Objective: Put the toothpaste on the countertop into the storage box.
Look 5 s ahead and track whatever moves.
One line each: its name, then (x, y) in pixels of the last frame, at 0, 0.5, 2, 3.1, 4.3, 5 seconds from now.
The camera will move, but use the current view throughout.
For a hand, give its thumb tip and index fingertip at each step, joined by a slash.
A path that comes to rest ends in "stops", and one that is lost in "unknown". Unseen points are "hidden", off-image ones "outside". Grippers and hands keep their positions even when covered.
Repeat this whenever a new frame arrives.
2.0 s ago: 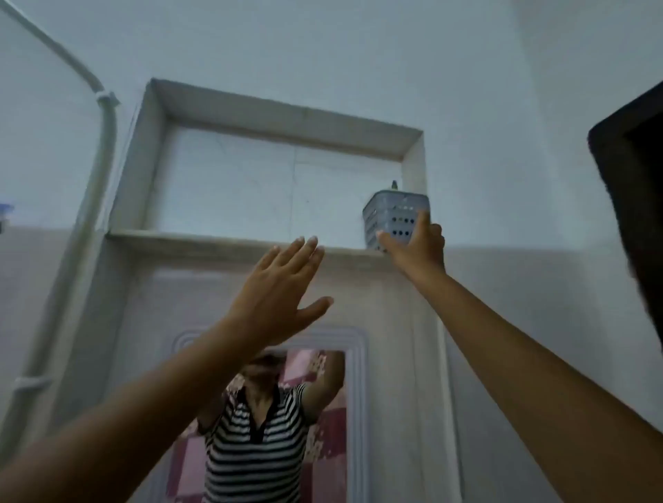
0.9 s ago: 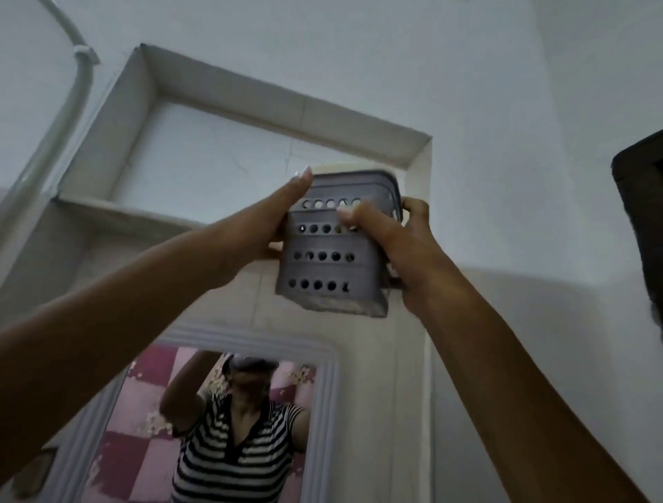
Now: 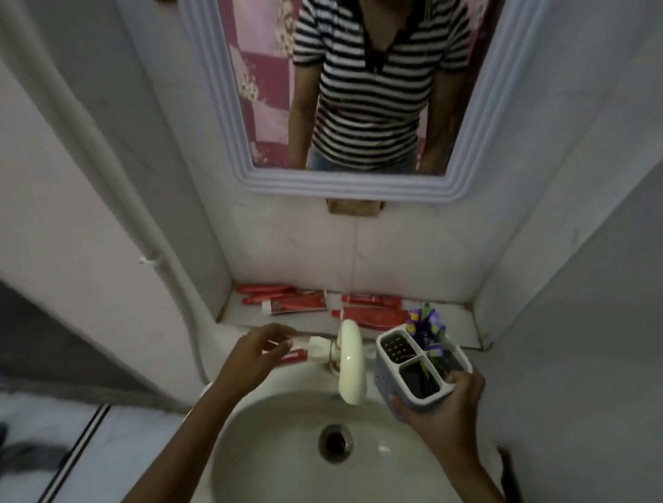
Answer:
gray perforated storage box: (420, 371) (415, 369) (404, 367) stops
red toothpaste tube with white cap: (295, 304) (308, 301) (392, 347) (383, 354) stops
large red toothpaste tube: (371, 316) (371, 316) (371, 316) (377, 251) (437, 373) (441, 371)
small red toothpaste tube: (371, 300) (371, 300) (371, 300) (371, 300) (376, 301) (368, 284)
left hand: (292, 345)/(297, 338) (291, 326)/(297, 303) (388, 344)/(389, 332) (397, 295)/(397, 272) (368, 302)/(372, 292) (381, 299)/(382, 281)
right hand: (390, 410)/(436, 376) (385, 406)/(451, 351) (377, 410)/(446, 353) (377, 411)/(449, 354) (379, 410)/(456, 352) (381, 407)/(454, 349)

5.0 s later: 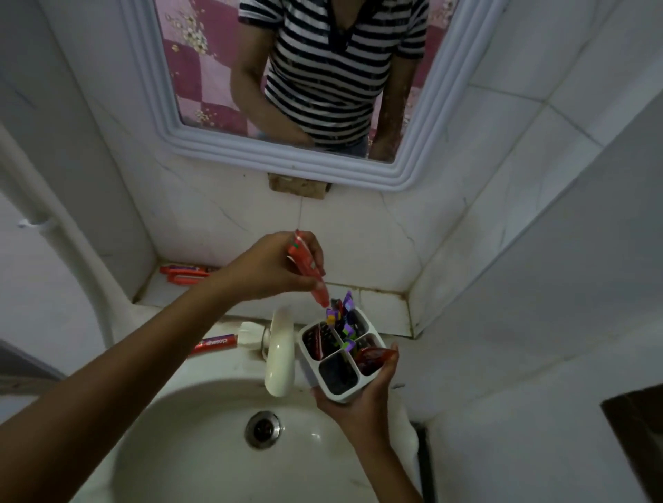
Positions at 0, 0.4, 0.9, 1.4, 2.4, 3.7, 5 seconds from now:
small red toothpaste tube: (308, 269) (333, 310) (331, 369) (334, 372) (330, 370) (333, 371) (328, 366)
small red toothpaste tube: (186, 279) (186, 279) (203, 284) (186, 284) (367, 289) (365, 347) (363, 347)
small red toothpaste tube: (184, 270) (184, 270) (184, 270) (184, 270) (184, 270) (237, 252) (333, 382)
red Closeup toothpaste tube: (213, 343) (213, 343) (213, 343) (213, 343) (213, 343) (213, 343) (223, 312)
left hand: (318, 286)/(320, 267) (333, 332)/(336, 314) (223, 288)/(235, 279) (218, 289)/(228, 276) (368, 278)/(373, 264) (247, 270)/(242, 255) (218, 316)/(209, 310)

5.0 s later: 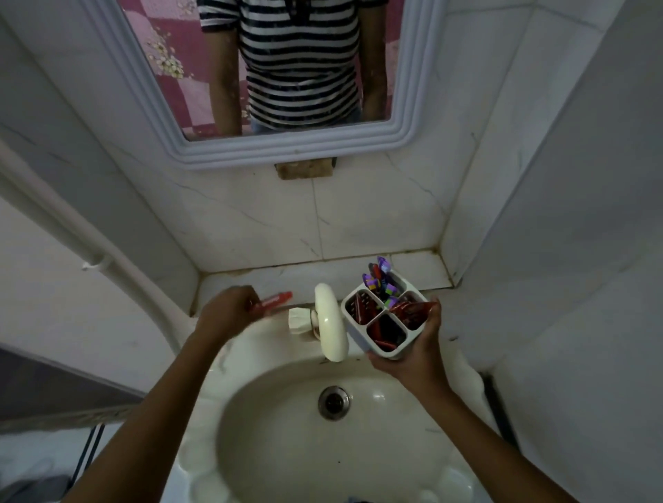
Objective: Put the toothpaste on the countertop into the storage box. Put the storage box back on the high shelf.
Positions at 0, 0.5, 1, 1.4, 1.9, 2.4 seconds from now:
gray perforated storage box: (385, 316) (388, 315) (404, 297) hidden hidden hidden
red toothpaste tube with white cap: (358, 308) (369, 289) (383, 263) hidden hidden hidden
large red toothpaste tube: (412, 311) (413, 308) (453, 267) hidden hidden hidden
small red toothpaste tube: (405, 304) (406, 301) (433, 264) hidden hidden hidden
small red toothpaste tube: (385, 343) (386, 344) (420, 312) hidden hidden hidden
red Closeup toothpaste tube: (269, 303) (389, 321) (424, 299) hidden hidden hidden
left hand: (266, 309)/(257, 306) (372, 304)/(372, 290) (367, 246)/(354, 236) unknown
right hand: (367, 359)/(425, 297) (363, 354)/(419, 296) (380, 326)/(456, 259) unknown

